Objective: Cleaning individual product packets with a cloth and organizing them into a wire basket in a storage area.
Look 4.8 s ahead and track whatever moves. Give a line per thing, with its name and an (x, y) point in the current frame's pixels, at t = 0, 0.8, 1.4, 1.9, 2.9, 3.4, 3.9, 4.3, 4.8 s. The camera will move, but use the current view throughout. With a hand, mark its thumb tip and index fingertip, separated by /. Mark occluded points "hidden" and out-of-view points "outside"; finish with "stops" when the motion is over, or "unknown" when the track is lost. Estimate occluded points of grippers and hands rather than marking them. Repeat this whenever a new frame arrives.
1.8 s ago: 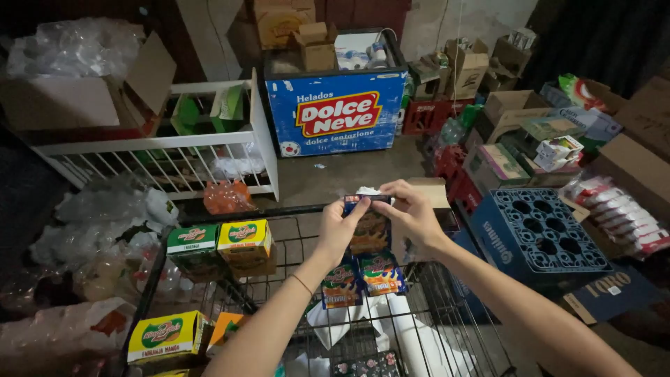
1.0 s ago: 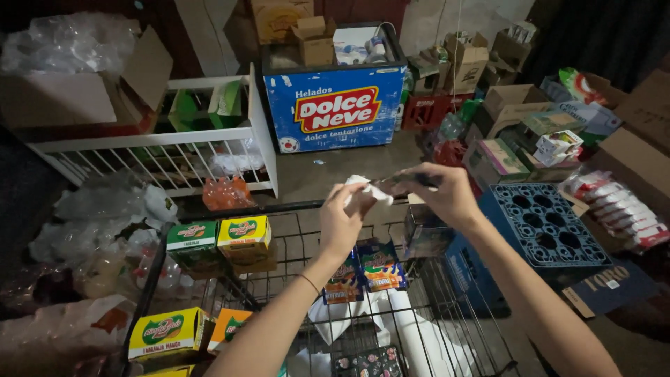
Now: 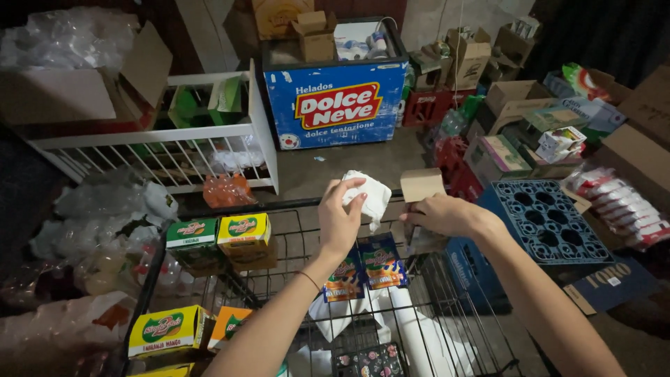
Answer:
white cleaning cloth: (368, 196) (374, 194) (373, 187) (366, 191) (405, 194) (391, 164) (387, 181) (347, 205) (359, 183)
blue drink-mix packet: (381, 263) (381, 263) (381, 263) (388, 263) (356, 176) (380, 198) (349, 188) (338, 182) (327, 185)
left hand: (362, 193)/(364, 183) (352, 197)/(361, 193) (376, 278)/(368, 233) (386, 297)/(374, 251) (354, 186)/(349, 187) (389, 203)/(373, 216) (349, 187)/(350, 189) (332, 181)/(335, 189) (323, 180)/(327, 185)
right hand: (398, 215)/(410, 223) (374, 209)/(399, 188) (384, 194)/(373, 196) (380, 201)/(370, 202) (377, 190)/(376, 185) (387, 178)/(394, 180) (384, 185)/(383, 174) (362, 225)/(339, 224) (377, 204)/(354, 196)

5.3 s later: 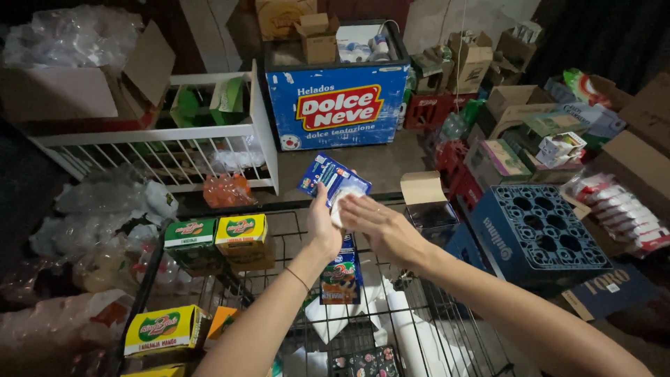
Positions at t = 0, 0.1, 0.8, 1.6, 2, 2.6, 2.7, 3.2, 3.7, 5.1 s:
white cleaning cloth: (344, 205) (349, 197) (361, 181) (364, 181) (360, 193) (402, 180) (397, 183) (360, 185) (357, 191) (371, 177)
blue drink-mix packet: (333, 182) (333, 182) (347, 189) (353, 205) (347, 186) (368, 186) (361, 191) (331, 183) (325, 182) (350, 189)
left hand: (322, 180)/(331, 187) (321, 180)/(333, 184) (318, 179)/(363, 177) (326, 181)/(366, 179) (323, 181)/(361, 177) (373, 191)/(365, 187) (372, 187)/(365, 195) (329, 175)/(332, 179) (314, 178)/(324, 179) (323, 179)/(362, 173)
right hand: (360, 223)/(336, 213) (366, 216)/(342, 206) (369, 208)/(351, 188) (372, 210)/(357, 182) (350, 229)/(350, 190) (381, 183)/(384, 174) (380, 188)/(384, 181) (368, 207)/(363, 182) (366, 216)/(346, 201) (374, 206)/(358, 181)

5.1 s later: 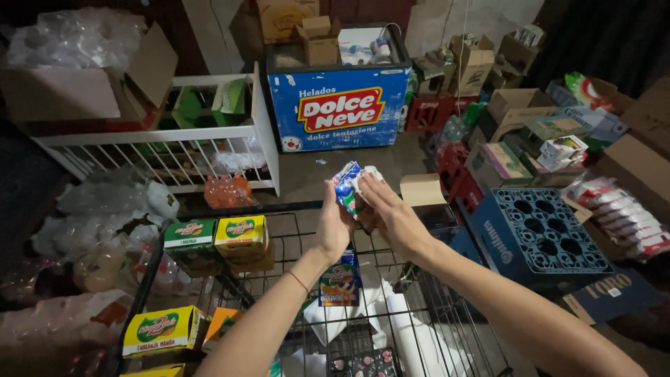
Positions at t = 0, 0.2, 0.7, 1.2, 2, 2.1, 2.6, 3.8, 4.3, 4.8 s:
white cleaning cloth: (370, 179) (354, 193) (362, 182) (359, 188) (382, 169) (366, 182) (382, 169) (355, 187) (362, 198) (365, 202)
blue drink-mix packet: (349, 191) (346, 186) (358, 215) (363, 221) (374, 220) (362, 216) (365, 211) (386, 191) (431, 195) (429, 215)
left hand: (322, 181)/(361, 175) (319, 188)/(357, 182) (341, 185)/(369, 186) (381, 205)/(371, 194) (377, 197)/(371, 196) (351, 189)/(355, 195) (352, 184)/(361, 194) (371, 200)/(364, 202) (350, 185)/(357, 186) (349, 186)/(358, 186)
right hand: (373, 208)/(357, 183) (355, 223)/(341, 201) (357, 226)/(344, 194) (370, 229)/(357, 191) (393, 190)/(381, 164) (373, 206)/(354, 192) (397, 185)/(381, 164) (382, 203)/(384, 171) (451, 195)/(434, 183) (444, 216)/(423, 212)

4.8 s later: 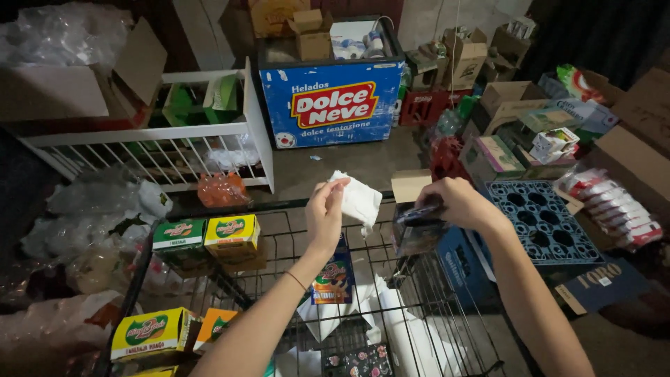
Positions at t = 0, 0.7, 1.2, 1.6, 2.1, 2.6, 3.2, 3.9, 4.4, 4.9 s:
white cleaning cloth: (357, 199) (356, 198) (360, 198) (358, 194) (365, 186) (363, 195) (385, 230) (352, 174) (343, 190) (346, 182)
blue drink-mix packet: (332, 280) (332, 280) (332, 280) (332, 280) (330, 269) (343, 255) (361, 216) (341, 185) (322, 177) (320, 180)
left hand: (340, 184)/(350, 184) (337, 184)/(348, 182) (343, 200)/(352, 187) (337, 200)/(344, 190) (333, 252)/(333, 251) (335, 255)/(334, 265) (350, 185)/(346, 188) (314, 174)/(349, 177) (320, 174)/(335, 172) (299, 169)/(325, 163)
right hand: (436, 212)/(415, 208) (420, 211)/(417, 211) (405, 225)/(410, 214) (355, 214)/(376, 200) (378, 195)/(365, 183) (367, 195)/(357, 188) (350, 220)/(353, 223) (348, 207)/(347, 184) (358, 212)/(334, 204) (361, 205)/(336, 196)

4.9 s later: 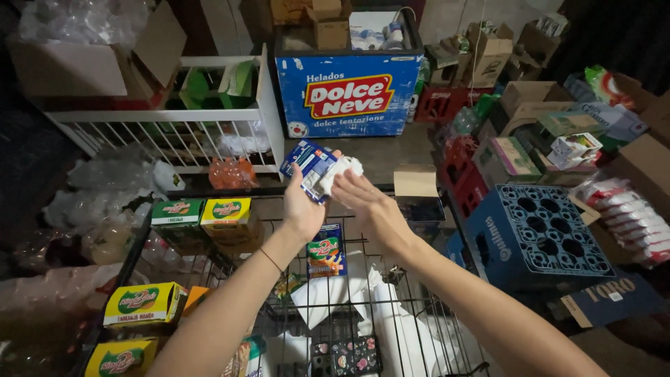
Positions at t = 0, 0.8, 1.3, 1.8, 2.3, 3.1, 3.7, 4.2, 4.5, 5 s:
white cleaning cloth: (341, 174) (353, 165) (327, 188) (355, 169) (349, 189) (382, 179) (336, 193) (346, 183) (353, 175) (351, 177)
blue drink-mix packet: (312, 170) (328, 174) (343, 180) (340, 193) (345, 182) (341, 179) (315, 164) (321, 165) (326, 165) (346, 170)
left hand: (294, 158)/(323, 154) (298, 159)/(347, 156) (289, 160)/(338, 161) (305, 165)/(350, 165) (299, 165)/(350, 163) (335, 175)/(340, 182) (299, 165)/(320, 165) (308, 159)/(328, 164) (316, 161)/(336, 166) (314, 168)/(356, 168)
right hand: (356, 199)/(331, 188) (362, 194)/(338, 172) (354, 220)/(312, 194) (366, 202)/(345, 169) (325, 215)/(345, 174) (363, 183)/(365, 174) (341, 218)/(317, 198) (358, 215)/(326, 191) (360, 211)/(330, 183) (356, 209)/(327, 185)

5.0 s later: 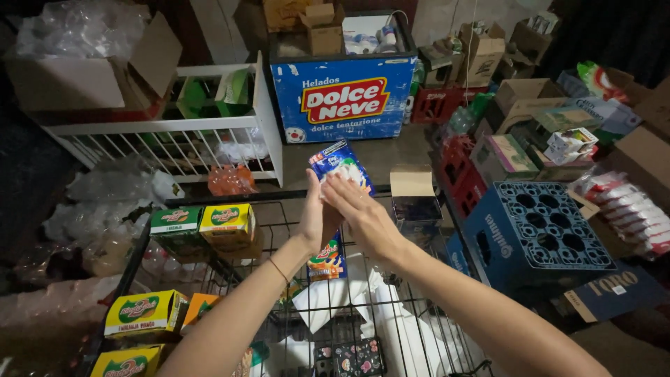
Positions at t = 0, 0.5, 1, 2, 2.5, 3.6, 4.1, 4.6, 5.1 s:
white cleaning cloth: (347, 178) (336, 185) (357, 165) (355, 169) (347, 180) (350, 186) (351, 186) (343, 178) (352, 179)
blue drink-mix packet: (340, 171) (344, 182) (347, 204) (358, 204) (372, 197) (412, 199) hidden hidden hidden
left hand: (310, 171)/(352, 170) (295, 165)/(342, 162) (343, 176)/(357, 168) (368, 189)/(364, 197) (355, 200)/(360, 197) (350, 193)/(355, 179) (349, 192)/(355, 179) (333, 193)/(345, 176) (345, 201)/(353, 187)
right hand: (353, 210)/(323, 187) (353, 216)/(317, 193) (355, 193)/(343, 167) (359, 180)/(362, 178) (370, 200)/(377, 186) (418, 194)/(414, 192) (377, 198)/(410, 227) (374, 186)/(396, 200) (348, 195)/(346, 192)

